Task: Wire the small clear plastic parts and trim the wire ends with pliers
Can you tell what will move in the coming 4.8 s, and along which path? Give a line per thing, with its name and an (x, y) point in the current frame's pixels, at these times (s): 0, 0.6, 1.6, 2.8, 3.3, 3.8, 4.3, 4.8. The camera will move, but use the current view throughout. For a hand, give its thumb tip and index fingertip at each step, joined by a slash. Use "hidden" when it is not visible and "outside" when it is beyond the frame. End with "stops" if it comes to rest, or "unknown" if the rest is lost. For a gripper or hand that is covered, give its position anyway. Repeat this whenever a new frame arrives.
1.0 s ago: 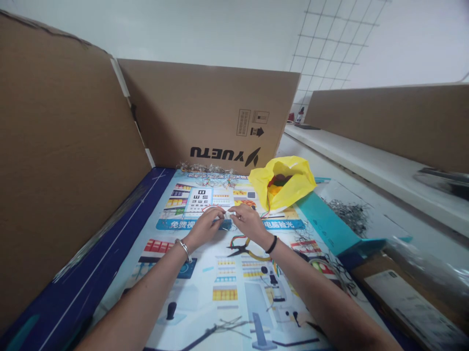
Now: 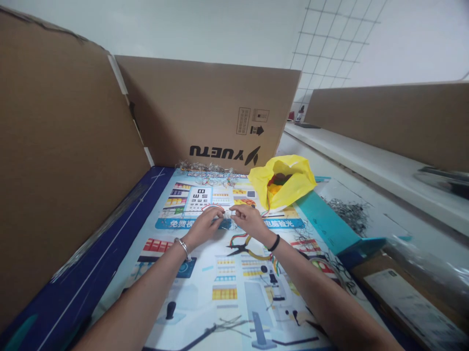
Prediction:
right hand: (233, 217)/(229, 211) (235, 227)/(227, 212) (237, 225)/(231, 211) (236, 224)/(230, 210) (236, 225)/(228, 209) (236, 224)/(227, 209) (240, 221)/(228, 211) (236, 216)/(232, 217)

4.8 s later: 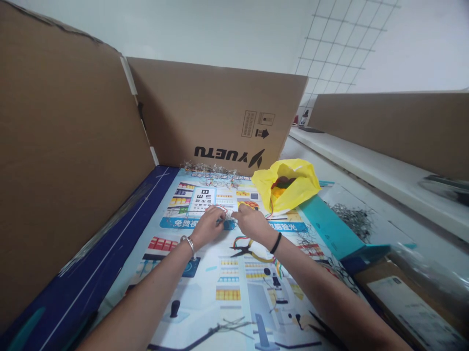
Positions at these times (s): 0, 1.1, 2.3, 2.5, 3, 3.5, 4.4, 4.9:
right hand: (240, 218)/(235, 219) (237, 219)/(232, 221) (231, 221)/(229, 220) (231, 222)/(229, 221) stops

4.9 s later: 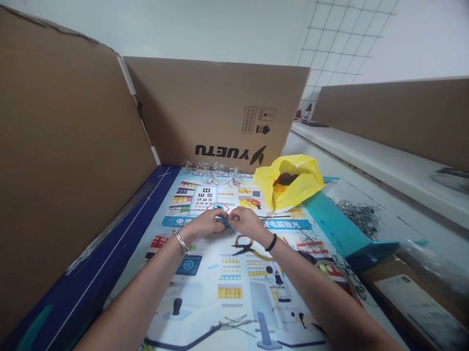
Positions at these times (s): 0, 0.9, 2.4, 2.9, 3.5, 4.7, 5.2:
small clear plastic part with wire: (226, 220) (227, 217) (227, 211) (229, 215) (228, 208) stops
left hand: (222, 228)/(231, 222) (222, 222)/(229, 218) (221, 216)/(224, 215) (220, 219)/(225, 217) (222, 212)/(223, 211) (231, 208)/(229, 205) (227, 207)/(225, 205)
right hand: (232, 222)/(229, 222) (233, 220)/(231, 221) (232, 221)/(232, 208) (231, 223)/(228, 212) (235, 214)/(232, 206) (245, 200)/(234, 206) (237, 213)/(233, 207)

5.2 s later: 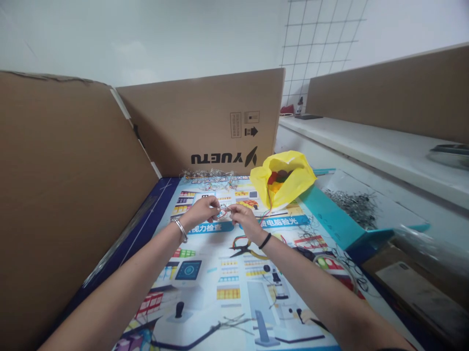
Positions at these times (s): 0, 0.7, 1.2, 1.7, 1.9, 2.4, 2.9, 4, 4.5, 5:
left hand: (220, 211)/(218, 210) (219, 211)/(219, 210) (223, 215)/(226, 214) (223, 217)/(226, 218) (222, 215)/(224, 217) (214, 214)/(218, 215) (212, 207)/(215, 209) (222, 214)/(223, 214) stops
right hand: (231, 216)/(227, 211) (228, 213)/(227, 210) (223, 221)/(224, 218) (222, 221)/(225, 220) (222, 220)/(224, 220) (224, 219)/(222, 213) (229, 214)/(229, 201) (227, 221)/(225, 212) stops

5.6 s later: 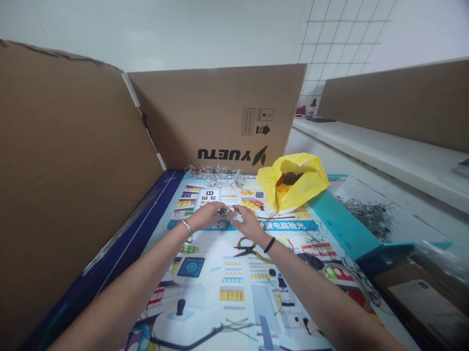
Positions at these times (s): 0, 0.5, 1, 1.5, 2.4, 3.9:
small clear plastic part with wire: (229, 213) (230, 213) (229, 212) (228, 211) (211, 214) (214, 214)
left hand: (227, 217)/(228, 214) (224, 217)/(228, 213) (223, 216)/(228, 211) (221, 216)/(225, 211) (139, 265)/(148, 259) (152, 329)/(160, 317)
right hand: (233, 221)/(232, 208) (233, 221)/(232, 209) (233, 221)/(231, 208) (233, 221)/(232, 209) (212, 222)/(211, 226) (245, 343)/(244, 331)

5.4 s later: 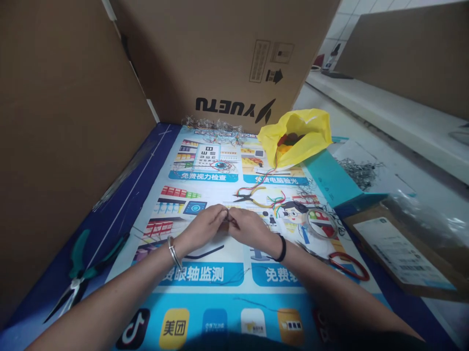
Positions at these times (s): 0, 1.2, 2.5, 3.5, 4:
clear plastic strip: (228, 214) (228, 216) (229, 211) (228, 218) (229, 224)
left hand: (226, 210)/(228, 219) (222, 221)/(228, 220) (222, 213)/(217, 226) (221, 222)/(224, 228) (220, 226)/(224, 229)
right hand: (234, 223)/(230, 222) (231, 219)/(227, 222) (232, 216)/(234, 194) (232, 218)/(233, 221) (236, 227)/(239, 234)

